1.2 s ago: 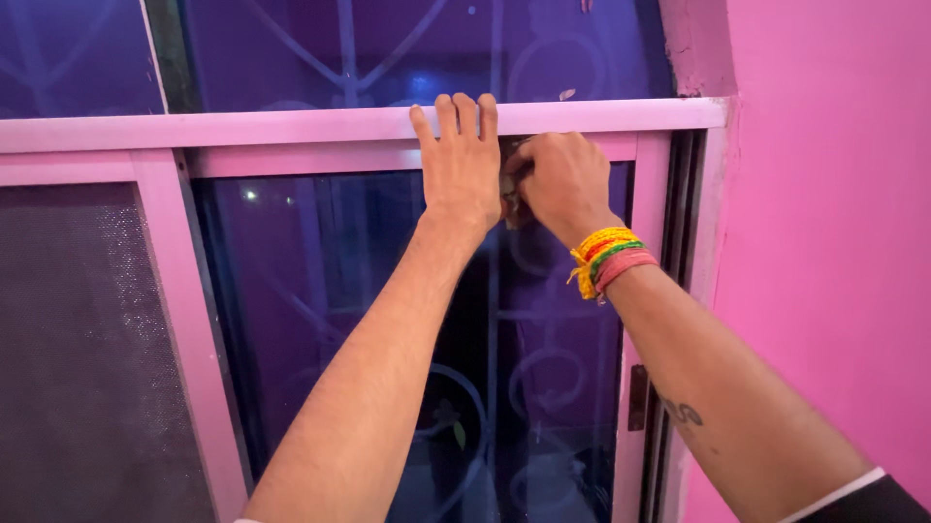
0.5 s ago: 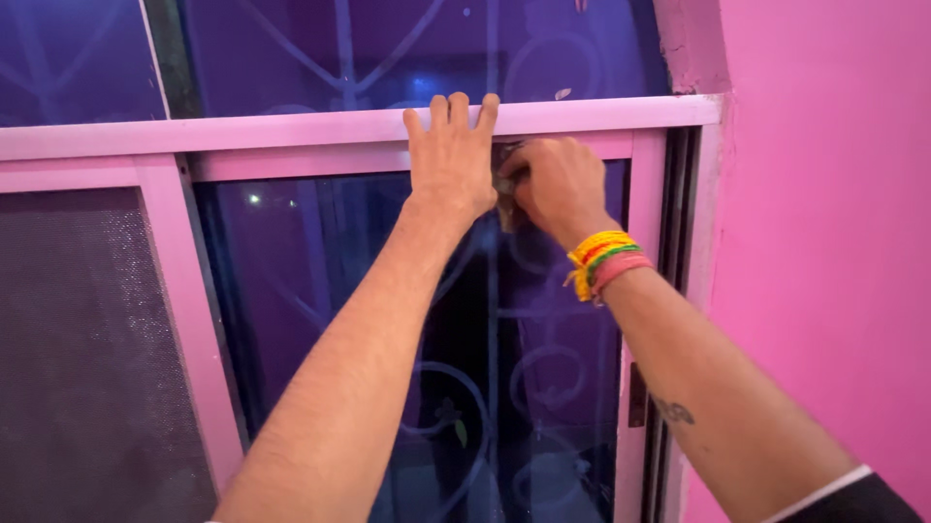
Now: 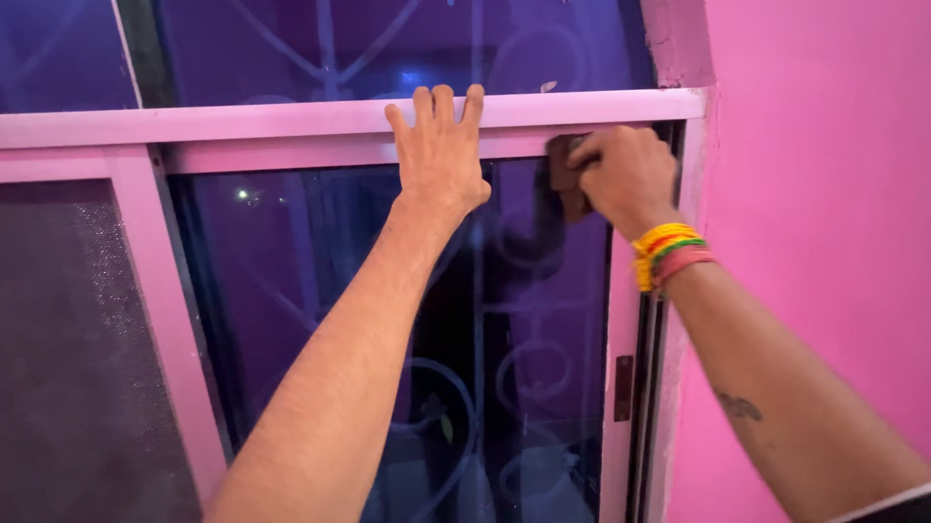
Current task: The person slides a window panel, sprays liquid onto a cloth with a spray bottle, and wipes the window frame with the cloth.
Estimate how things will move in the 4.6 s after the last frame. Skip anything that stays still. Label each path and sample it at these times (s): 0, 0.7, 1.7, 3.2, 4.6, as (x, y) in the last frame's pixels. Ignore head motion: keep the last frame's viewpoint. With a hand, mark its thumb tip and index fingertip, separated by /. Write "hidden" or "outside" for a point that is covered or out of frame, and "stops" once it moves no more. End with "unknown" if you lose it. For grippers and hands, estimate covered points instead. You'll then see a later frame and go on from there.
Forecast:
dark brown cloth: (569, 174) (589, 169) (542, 176) (553, 176) (590, 173)
left hand: (467, 181)/(471, 87) (525, 181)/(530, 88) (518, 186)/(525, 88) (521, 185)/(526, 89) (516, 193)/(528, 90)
right hand: (591, 166)/(574, 158) (623, 160)/(596, 154) (555, 165)/(535, 160) (570, 172)/(553, 167) (618, 165)/(595, 155)

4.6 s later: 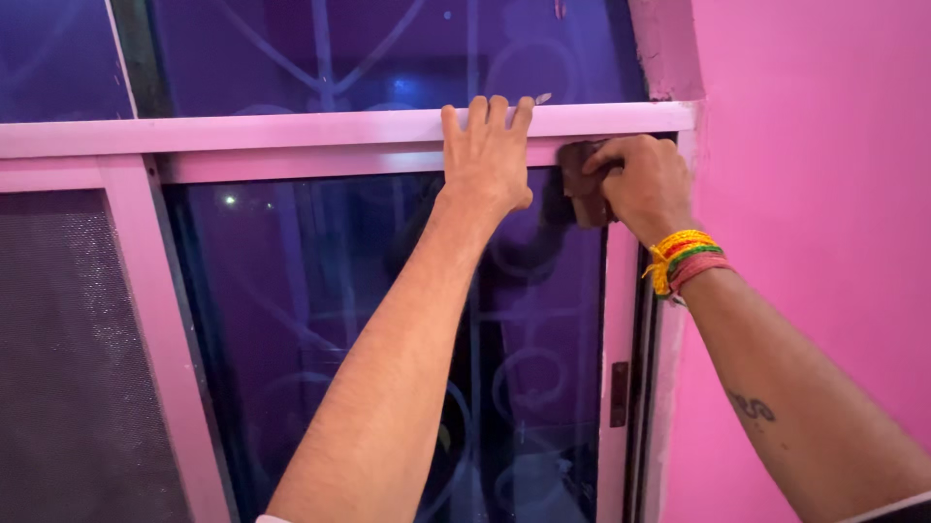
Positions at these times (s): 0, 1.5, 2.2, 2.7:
dark brown cloth: (583, 182) (539, 182) (536, 184) (544, 183)
right hand: (611, 173)/(589, 163) (541, 175)/(531, 163) (546, 175)/(527, 167) (554, 175)/(540, 165)

